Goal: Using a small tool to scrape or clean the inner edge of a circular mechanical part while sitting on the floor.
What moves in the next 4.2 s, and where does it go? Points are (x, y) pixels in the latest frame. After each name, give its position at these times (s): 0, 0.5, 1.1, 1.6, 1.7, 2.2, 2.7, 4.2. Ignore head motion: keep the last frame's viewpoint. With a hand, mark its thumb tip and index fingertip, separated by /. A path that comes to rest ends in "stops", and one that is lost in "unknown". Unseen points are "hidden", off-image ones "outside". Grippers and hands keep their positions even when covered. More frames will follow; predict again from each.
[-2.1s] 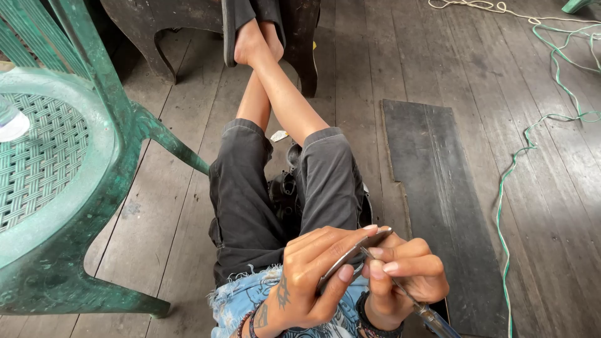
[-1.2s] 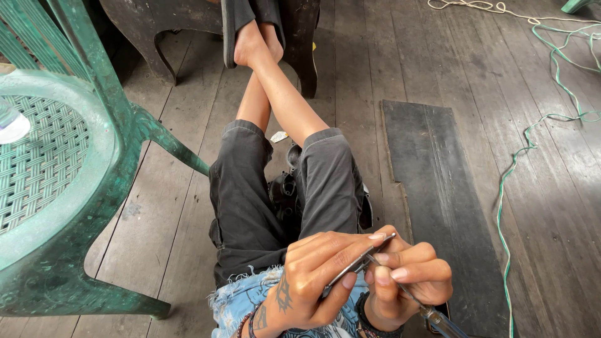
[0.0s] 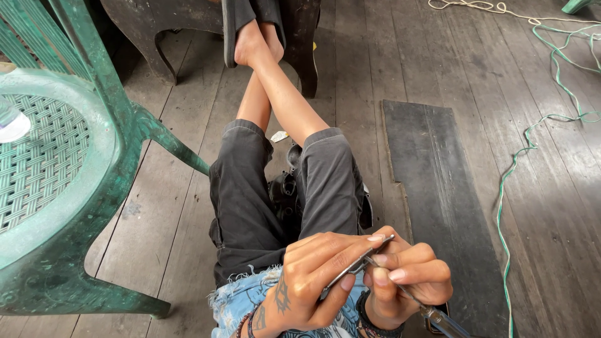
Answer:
right hand: (380, 273)/(399, 278) (375, 275)/(390, 279) (379, 274)/(394, 278) (381, 277)/(393, 280) (380, 281)/(390, 281) (378, 287)/(388, 282) (376, 280)/(389, 281) (379, 282)/(390, 284)

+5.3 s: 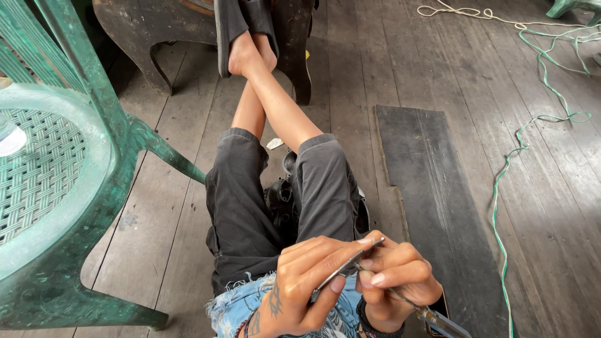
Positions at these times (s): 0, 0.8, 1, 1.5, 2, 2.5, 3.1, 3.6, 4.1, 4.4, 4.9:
small blue-handled scraping tool: (412, 304) (412, 304) (416, 306) (411, 303) (407, 299) (386, 306) (396, 302) stops
left hand: (347, 282)/(366, 243) (347, 281)/(367, 242) (351, 286)/(370, 248) (347, 282)/(366, 244) (346, 282)/(365, 241) (346, 284)/(361, 244) (344, 283)/(363, 238) (341, 282)/(358, 238) (343, 280)/(361, 237) (341, 276)/(357, 233) (342, 279)/(360, 238)
right hand: (367, 284)/(379, 282) (366, 283)/(376, 282) (373, 282)/(383, 283) (367, 277)/(377, 280) (363, 275)/(370, 275) (358, 287)/(358, 276) (365, 278)/(369, 274) (359, 282)/(358, 274) (366, 273)/(365, 271) (359, 274)/(360, 272) (362, 275)/(363, 275)

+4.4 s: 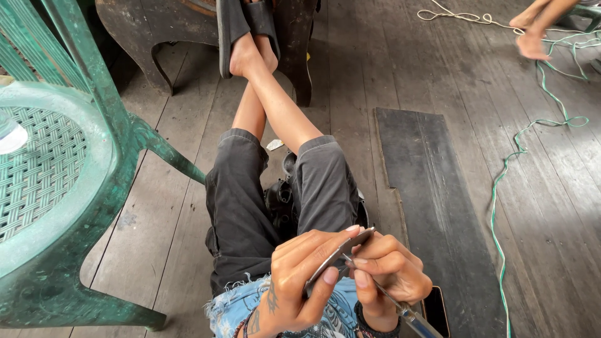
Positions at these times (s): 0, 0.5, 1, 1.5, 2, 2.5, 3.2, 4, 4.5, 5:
left hand: (339, 275)/(355, 231) (341, 278)/(358, 237) (342, 275)/(359, 232) (341, 275)/(358, 234) (346, 274)/(363, 234) (347, 280)/(367, 236) (345, 276)/(362, 240) (345, 276)/(364, 236) stops
right hand: (357, 273)/(358, 271) (360, 273)/(361, 274) (365, 263)/(363, 265) (362, 267)/(362, 265) (365, 265)/(367, 263) (363, 272)/(367, 269) (361, 275)/(364, 275) (361, 270)/(366, 270) (362, 267)/(367, 267) (365, 267)/(371, 268)

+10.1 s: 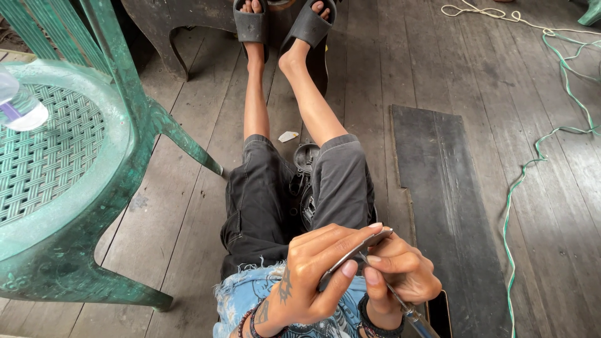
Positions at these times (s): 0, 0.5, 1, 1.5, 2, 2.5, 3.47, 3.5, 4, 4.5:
right hand: (371, 271)/(372, 268) (368, 269)/(371, 263) (367, 268)/(370, 263) (367, 267)/(372, 264) (376, 270)/(380, 267) (384, 268)/(384, 271) (380, 270)/(381, 268) (380, 270)/(382, 268) (374, 266)/(376, 265) (367, 274)/(366, 273)

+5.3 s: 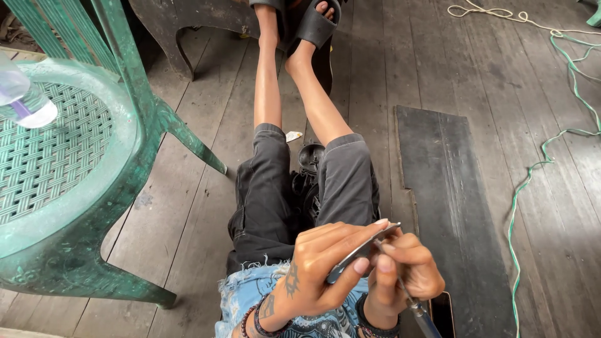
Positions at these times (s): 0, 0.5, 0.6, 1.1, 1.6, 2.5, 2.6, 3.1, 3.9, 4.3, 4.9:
small blue-handled scraping tool: (407, 293) (405, 294) (403, 293) (403, 293) (403, 292) (409, 294) (408, 294) (404, 292) (397, 296) stops
right hand: (385, 257)/(384, 258) (382, 259)/(382, 262) (378, 261)/(381, 260) (381, 260)/(378, 265) (377, 259)/(379, 259) (381, 257)/(384, 259) (379, 259)/(385, 260) (370, 254)/(377, 254) (375, 262)/(380, 264) (371, 268)/(381, 272) (371, 267)/(376, 268)

